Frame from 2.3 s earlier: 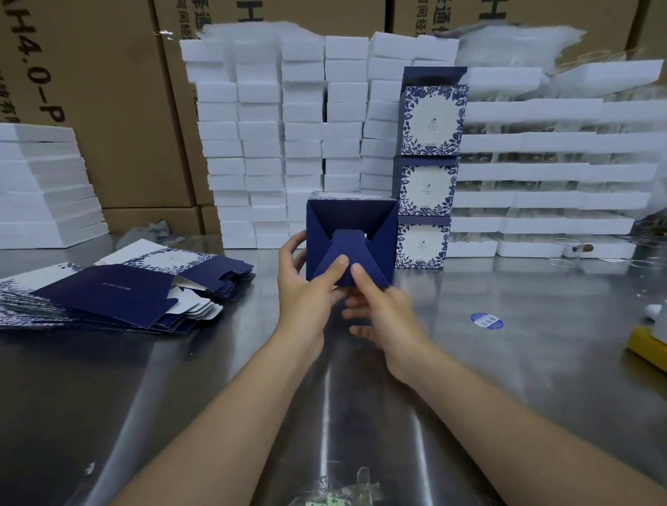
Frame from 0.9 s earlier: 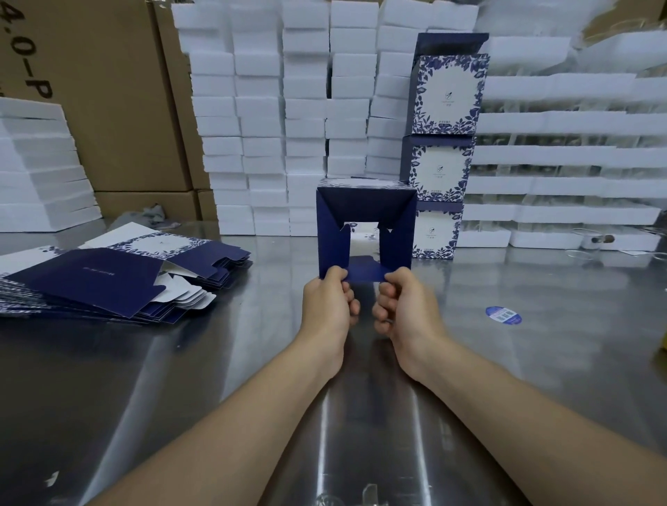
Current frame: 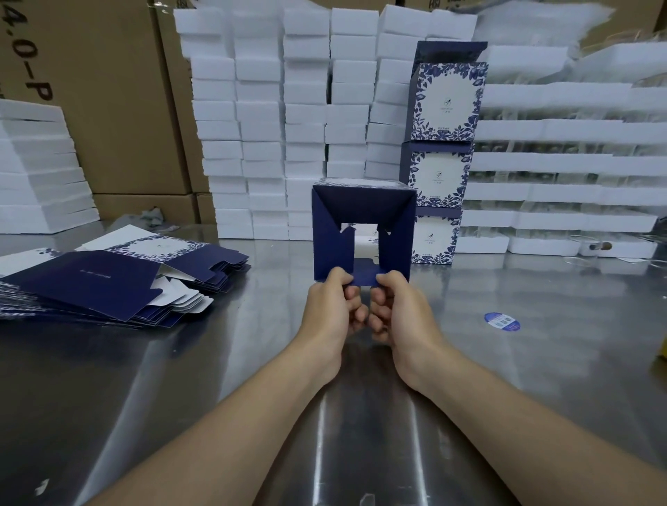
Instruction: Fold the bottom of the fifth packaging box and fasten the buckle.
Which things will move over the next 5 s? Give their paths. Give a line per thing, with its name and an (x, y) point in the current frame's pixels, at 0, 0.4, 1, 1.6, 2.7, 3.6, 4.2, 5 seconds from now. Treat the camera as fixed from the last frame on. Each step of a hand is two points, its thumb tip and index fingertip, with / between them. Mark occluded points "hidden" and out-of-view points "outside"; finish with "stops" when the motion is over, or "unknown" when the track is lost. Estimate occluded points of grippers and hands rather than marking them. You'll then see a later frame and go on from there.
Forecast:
navy and white floral packaging box: (364, 232) (373, 232) (383, 233) (376, 229) (374, 253) (369, 278) (366, 267) (364, 265)
left hand: (349, 280)/(351, 299) (355, 281)/(358, 303) (373, 280)/(369, 301) (344, 286)/(353, 296) (333, 257)/(337, 237) (348, 249)/(332, 260) (355, 268)/(324, 251) (312, 228)/(327, 239)
right hand: (376, 281)/(386, 302) (373, 283)/(386, 302) (383, 283)/(391, 301) (392, 282)/(396, 296) (404, 258)/(403, 248) (389, 254)/(393, 262) (375, 278)/(375, 266) (412, 238)/(376, 266)

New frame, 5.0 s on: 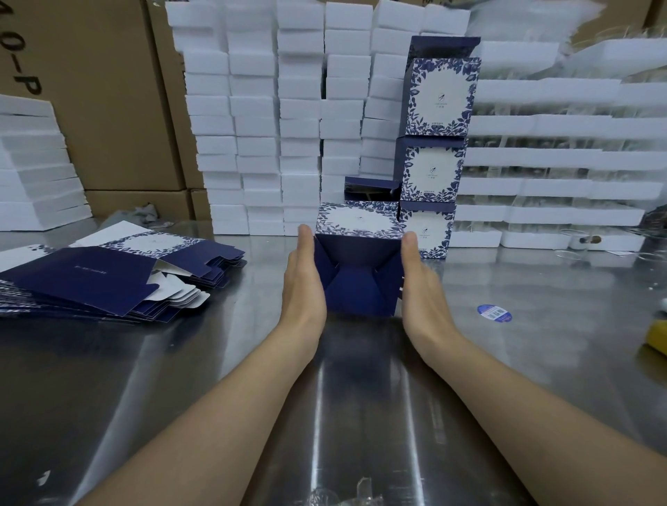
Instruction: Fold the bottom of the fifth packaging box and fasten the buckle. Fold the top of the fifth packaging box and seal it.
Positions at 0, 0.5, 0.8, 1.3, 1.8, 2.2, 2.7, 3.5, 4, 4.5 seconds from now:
navy and white floral packaging box: (360, 259) (368, 240) (363, 239) (349, 239) (349, 235) (353, 245) (372, 240) (434, 256) (424, 243) (390, 256)
left hand: (308, 222)/(323, 234) (320, 214)/(329, 231) (342, 225)/(329, 238) (273, 246)/(284, 263) (296, 229)/(305, 234) (283, 241)/(284, 242) (295, 227)/(299, 253) (344, 244)/(350, 265) (335, 218)/(364, 221) (349, 246)/(341, 225)
right hand: (406, 232)/(372, 260) (397, 283)/(394, 254) (371, 255)/(388, 243) (419, 247)/(411, 251) (412, 220)/(433, 260) (424, 233)/(413, 243) (420, 221)/(425, 210) (373, 286)/(363, 287) (386, 208)/(364, 223) (361, 247)/(354, 231)

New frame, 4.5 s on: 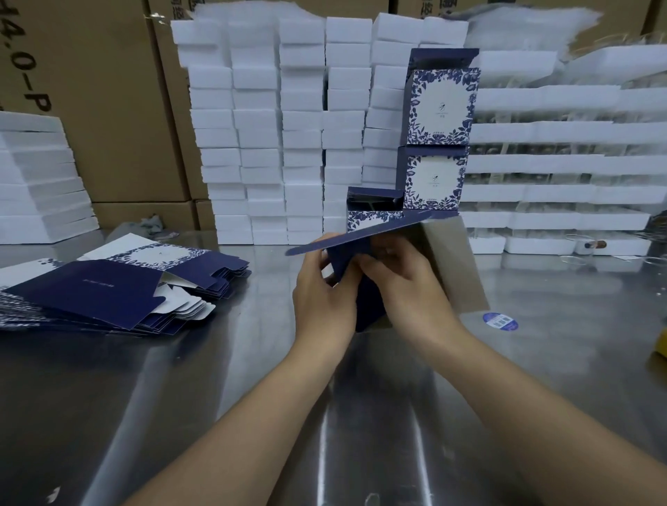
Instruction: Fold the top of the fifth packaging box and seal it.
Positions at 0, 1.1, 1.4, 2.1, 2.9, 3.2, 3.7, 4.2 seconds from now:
navy and white floral packaging box: (394, 266) (378, 226) (380, 224) (399, 218) (385, 219) (379, 215) (359, 212) (352, 215)
left hand: (353, 256)/(345, 236) (346, 260)/(347, 284) (345, 265)/(342, 289) (358, 266)/(355, 286) (360, 263)/(355, 288) (353, 263)/(355, 286) (354, 260)/(353, 286) (364, 268)/(360, 292)
right hand: (365, 258)/(358, 242) (363, 274)/(354, 295) (357, 271)/(356, 298) (360, 274)/(363, 291) (371, 277)/(376, 291) (375, 273)/(380, 287) (391, 273)/(390, 283) (378, 275)/(383, 287)

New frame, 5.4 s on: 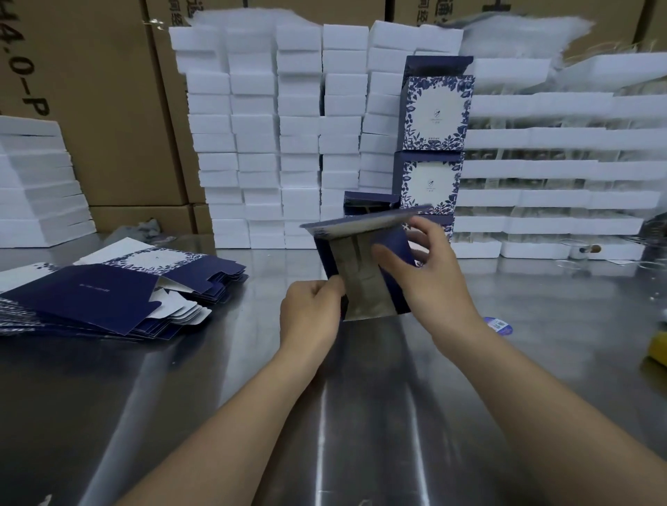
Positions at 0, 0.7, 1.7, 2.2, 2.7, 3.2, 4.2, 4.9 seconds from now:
navy and white floral packaging box: (367, 266) (397, 242) (371, 225) (368, 229) (377, 234) (376, 232) (369, 256) (368, 275)
left hand: (335, 284)/(331, 315) (367, 254)/(340, 280) (345, 269)/(346, 293) (358, 274)/(356, 295) (364, 278)/(374, 300) (364, 280)/(370, 301) (313, 239)/(317, 280) (338, 244)/(338, 265)
right hand: (375, 247)/(398, 221) (430, 261)/(418, 271) (392, 263)/(382, 288) (382, 275)/(380, 291) (367, 285)/(364, 303) (372, 286)/(368, 305) (405, 283)/(391, 267) (406, 237)/(410, 274)

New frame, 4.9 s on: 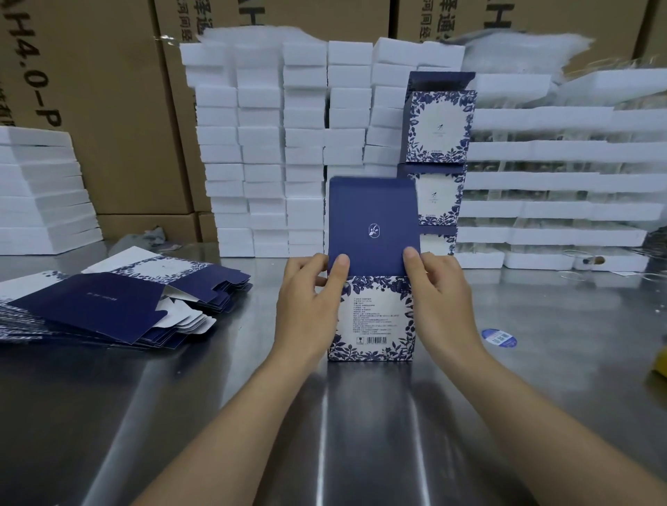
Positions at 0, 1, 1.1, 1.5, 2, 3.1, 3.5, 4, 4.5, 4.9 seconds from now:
navy and white floral packaging box: (372, 287) (368, 305) (368, 305) (366, 301) (364, 297) (365, 291) stops
left hand: (342, 255)/(342, 276) (364, 276)/(367, 270) (364, 276)/(367, 269) (352, 276)/(356, 266) (342, 273)/(344, 263) (346, 296)/(344, 256) (357, 288)/(360, 265) (352, 284)/(354, 283) (335, 279)/(339, 280) (338, 285)/(333, 256)
right hand: (410, 249)/(414, 286) (377, 279)/(371, 273) (377, 278)/(373, 272) (382, 276)/(379, 270) (398, 275)/(397, 267) (383, 301)/(385, 257) (380, 292)/(375, 266) (384, 288)/(379, 285) (393, 284)/(393, 284) (385, 294)/(387, 266)

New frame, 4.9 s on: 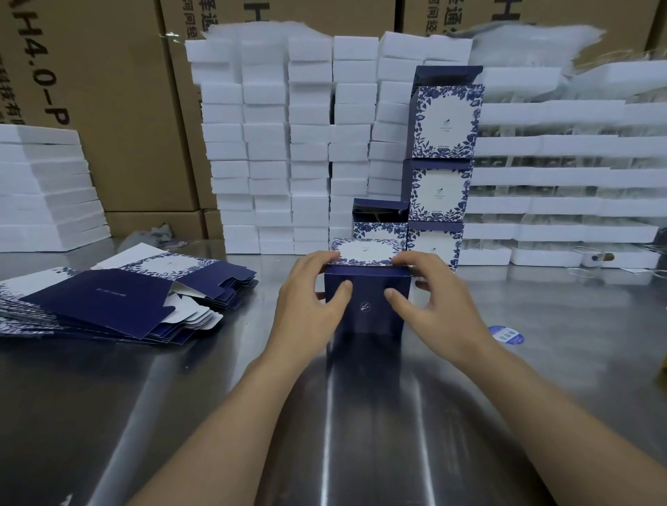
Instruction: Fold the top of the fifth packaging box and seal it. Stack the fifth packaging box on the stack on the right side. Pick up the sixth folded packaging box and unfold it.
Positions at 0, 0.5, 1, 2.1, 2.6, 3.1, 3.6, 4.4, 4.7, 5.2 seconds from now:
navy and white floral packaging box: (366, 287) (352, 291) (359, 278) (310, 218) (381, 157) (383, 184) (387, 181) (382, 177) stops
flat navy and white floral box blank: (123, 283) (123, 283) (123, 283) (123, 283) (123, 283) (123, 283) (123, 283) (119, 286) (124, 284) (189, 115)
left hand: (344, 282)/(339, 253) (324, 265)/(316, 236) (344, 262)/(366, 220) (334, 247)/(293, 200) (387, 168)/(372, 127) (392, 193)/(374, 155) (395, 196)/(356, 137) (206, 311)/(179, 268) (171, 304)/(185, 257) (180, 119)/(166, 46)
right hand: (390, 290)/(393, 262) (405, 290)/(380, 253) (348, 329)/(338, 246) (382, 312)/(390, 256) (376, 319)/(375, 279) (375, 319)/(371, 278) (378, 318)/(372, 278) (383, 323)/(372, 298) (382, 325)/(372, 306) (383, 327)/(372, 315)

